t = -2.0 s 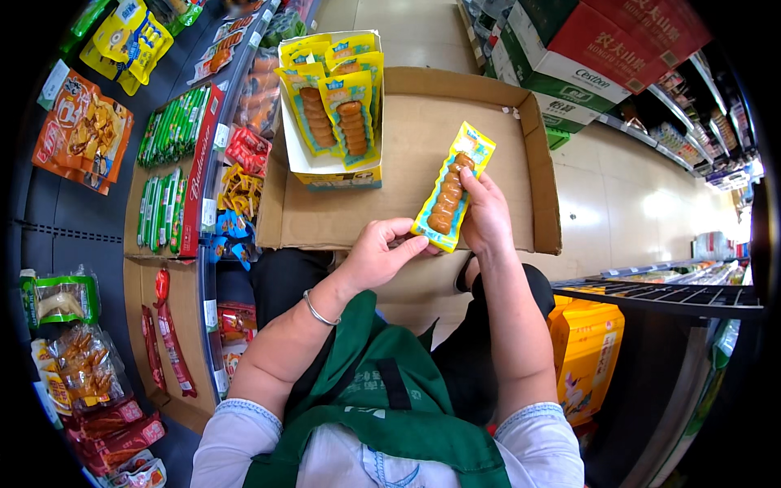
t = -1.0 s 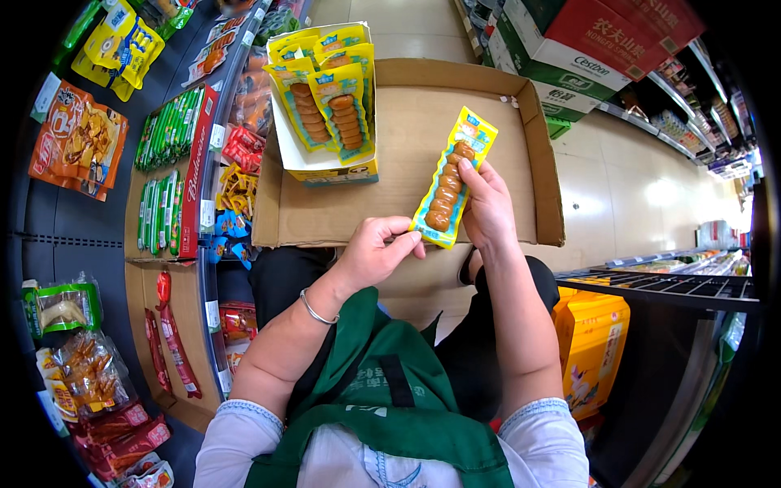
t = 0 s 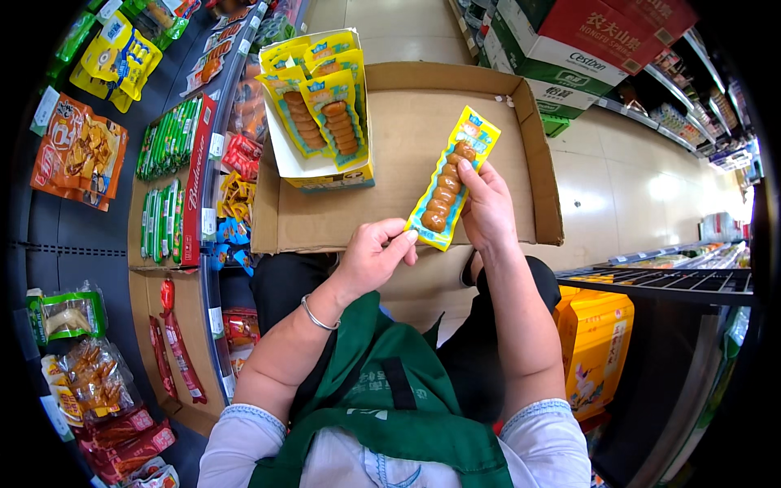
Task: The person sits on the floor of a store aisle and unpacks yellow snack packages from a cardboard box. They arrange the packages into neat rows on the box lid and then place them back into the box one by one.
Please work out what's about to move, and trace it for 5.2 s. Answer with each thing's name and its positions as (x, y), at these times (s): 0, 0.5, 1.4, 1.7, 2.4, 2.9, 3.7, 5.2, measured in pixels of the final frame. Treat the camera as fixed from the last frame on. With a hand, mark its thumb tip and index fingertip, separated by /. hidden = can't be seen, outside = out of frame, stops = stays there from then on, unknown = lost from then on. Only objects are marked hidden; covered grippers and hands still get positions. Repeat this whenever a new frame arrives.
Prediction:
yellow snack packet: (453, 179) (451, 178) (448, 180) (454, 192) (363, 103) (344, 119) stops
yellow snack packet: hidden hidden hidden hidden hidden hidden (349, 49) (439, 171)
left hand: (412, 235)/(414, 250) (405, 231)/(412, 243) (425, 237)/(424, 230) (427, 242)/(425, 235) (350, 199)/(326, 165) (367, 194)/(358, 169) (365, 196)/(370, 177) (414, 241)/(420, 205)
right hand: (464, 160)/(453, 152) (464, 159)/(455, 152) (454, 171)/(448, 155) (468, 171)/(462, 159) (362, 77)/(360, 69) (360, 89)/(349, 66) outside (444, 162)/(439, 153)

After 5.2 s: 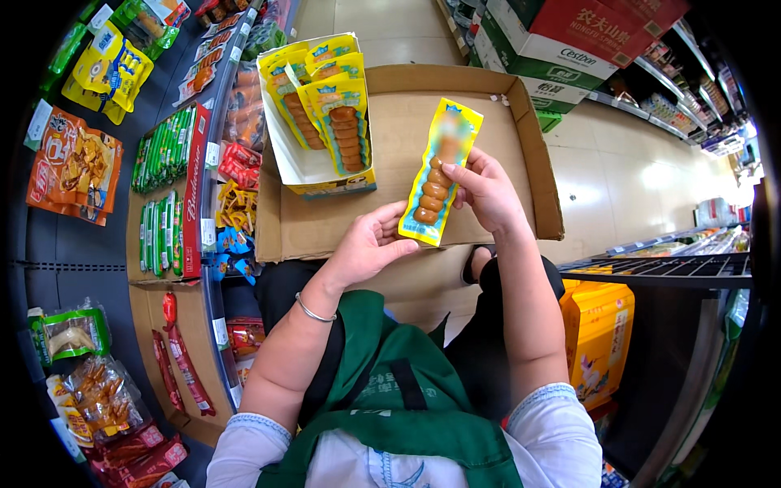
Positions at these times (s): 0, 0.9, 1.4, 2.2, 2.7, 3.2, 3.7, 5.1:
left hand: (419, 243)/(423, 207) (410, 241)/(406, 210) (405, 239)/(399, 209) (411, 243)/(395, 213) (413, 244)/(394, 209) (407, 242)/(393, 211) (404, 238)/(392, 208) (414, 226)/(404, 182)
right hand: (445, 163)/(439, 154) (431, 167)/(424, 153) (429, 165)/(424, 151) (426, 167)/(420, 155) (428, 165)/(421, 155) (428, 166)/(422, 155) (426, 165)/(420, 155) (427, 167)/(430, 153)

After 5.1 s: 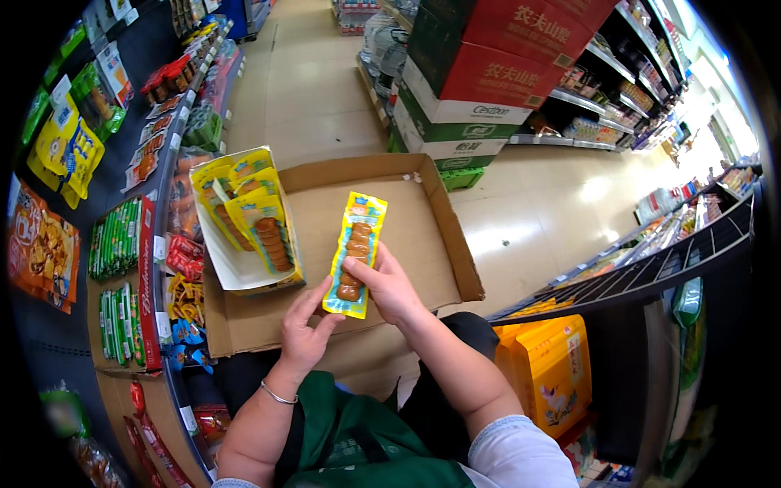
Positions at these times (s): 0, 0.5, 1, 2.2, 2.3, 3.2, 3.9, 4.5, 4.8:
yellow snack packet: (356, 255) (358, 254) (354, 256) (350, 257) (347, 258) (335, 250) (337, 248) (350, 251) (354, 252)
left hand: (344, 314)/(328, 276) (351, 318)/(330, 276) (354, 319)/(329, 269) (347, 318)/(324, 274) (346, 318)/(321, 274) (332, 316)/(334, 304) (326, 309)/(334, 301) (334, 320)/(341, 306) (329, 308)/(338, 303)
right hand: (347, 260)/(349, 244) (348, 262)/(351, 243) (345, 267)/(346, 245) (342, 265)/(345, 249) (340, 268)/(342, 245) (330, 274)/(331, 243) (346, 254)/(334, 245) (365, 243)/(351, 240) (364, 245)/(355, 237)

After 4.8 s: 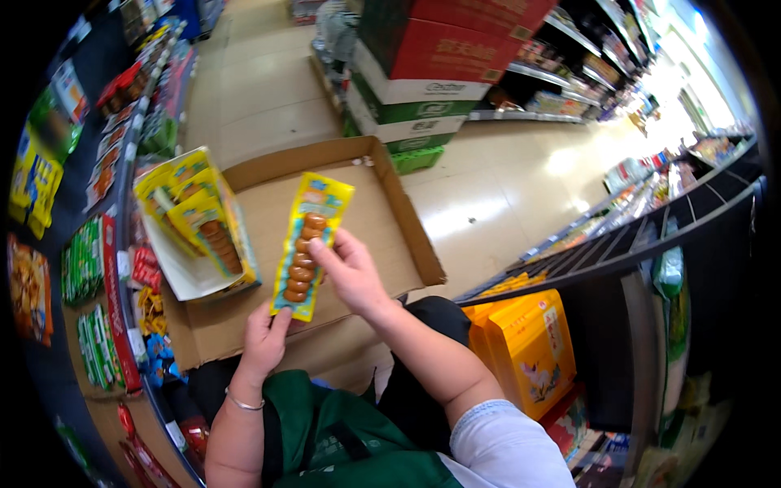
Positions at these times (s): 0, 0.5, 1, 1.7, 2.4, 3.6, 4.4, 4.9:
yellow snack packet: (309, 246) (354, 211) (215, 247) (215, 233) stops
yellow snack packet: hidden hidden hidden (216, 234) (332, 250) (302, 262) (299, 281) (299, 283)
left hand: (288, 307)/(297, 301) (300, 313)/(298, 311) (283, 307)/(278, 305) (282, 302)/(275, 291) (306, 307)/(313, 303) (309, 317)/(308, 304) (278, 300)/(313, 302) (277, 301)/(312, 302)
right hand: (314, 239)/(304, 231) (373, 208)/(364, 194) (193, 221)/(190, 180) (233, 197)/(239, 190) (337, 229)/(327, 224) (313, 272)/(291, 256) (305, 287)/(289, 281) (305, 288)/(288, 279)

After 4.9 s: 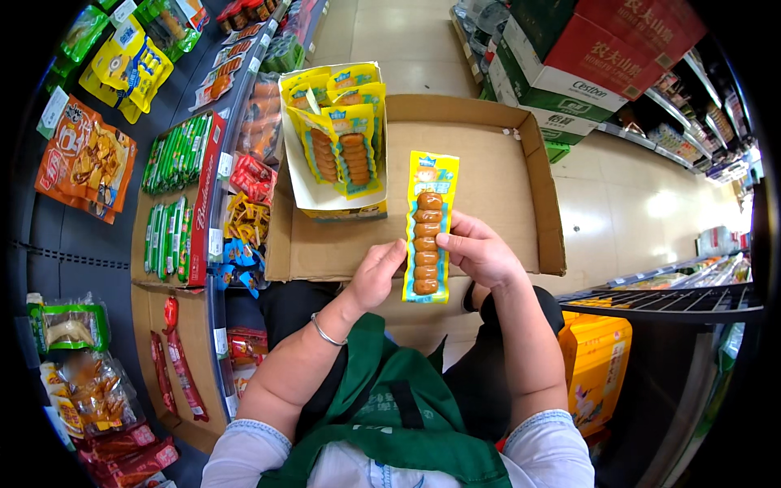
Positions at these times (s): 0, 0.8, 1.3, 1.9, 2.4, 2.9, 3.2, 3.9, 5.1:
yellow snack packet: (430, 227) (432, 231) (432, 230) (432, 226) (427, 226) (442, 211) (444, 207) (449, 207) (433, 213)
left hand: (400, 237)/(432, 250) (406, 243)/(434, 252) (408, 243)/(422, 256) (404, 239)/(425, 253) (426, 257)/(431, 252) (425, 257)/(431, 253) (429, 261)/(430, 254) (417, 258)/(424, 247) (407, 252)/(419, 246)
right hand: (437, 232)/(419, 219) (443, 239)/(425, 224) (443, 237)/(428, 228) (438, 238)/(425, 219) (434, 243)/(423, 221) (439, 229)/(434, 202) (432, 239)/(429, 213) (440, 228)/(433, 208) (432, 230)/(420, 219)

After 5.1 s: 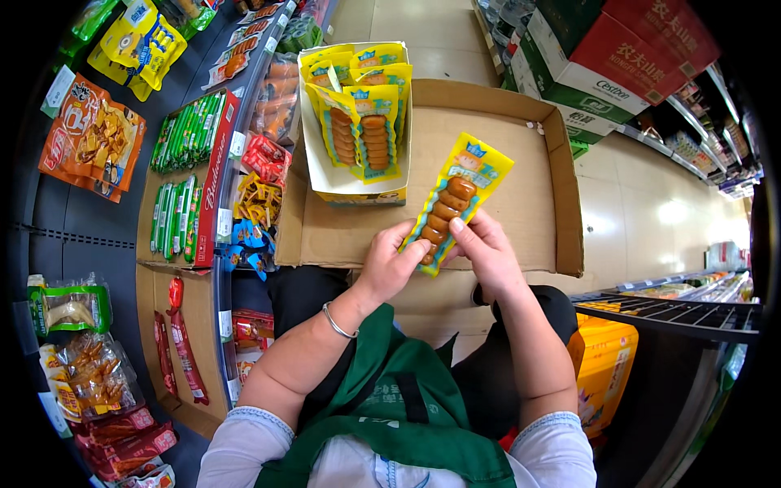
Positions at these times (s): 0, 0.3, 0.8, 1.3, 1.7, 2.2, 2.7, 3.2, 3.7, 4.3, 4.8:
yellow snack packet: (454, 204) (453, 203) (451, 214) (444, 217) (440, 212) (444, 209) stops
right hand: (452, 222)/(440, 208) (451, 220)/(437, 211) (456, 214)/(444, 228) (446, 223)/(436, 229) (432, 242)/(426, 221) (439, 235)/(430, 217) (439, 237)/(431, 216) (435, 237)/(430, 216) stops

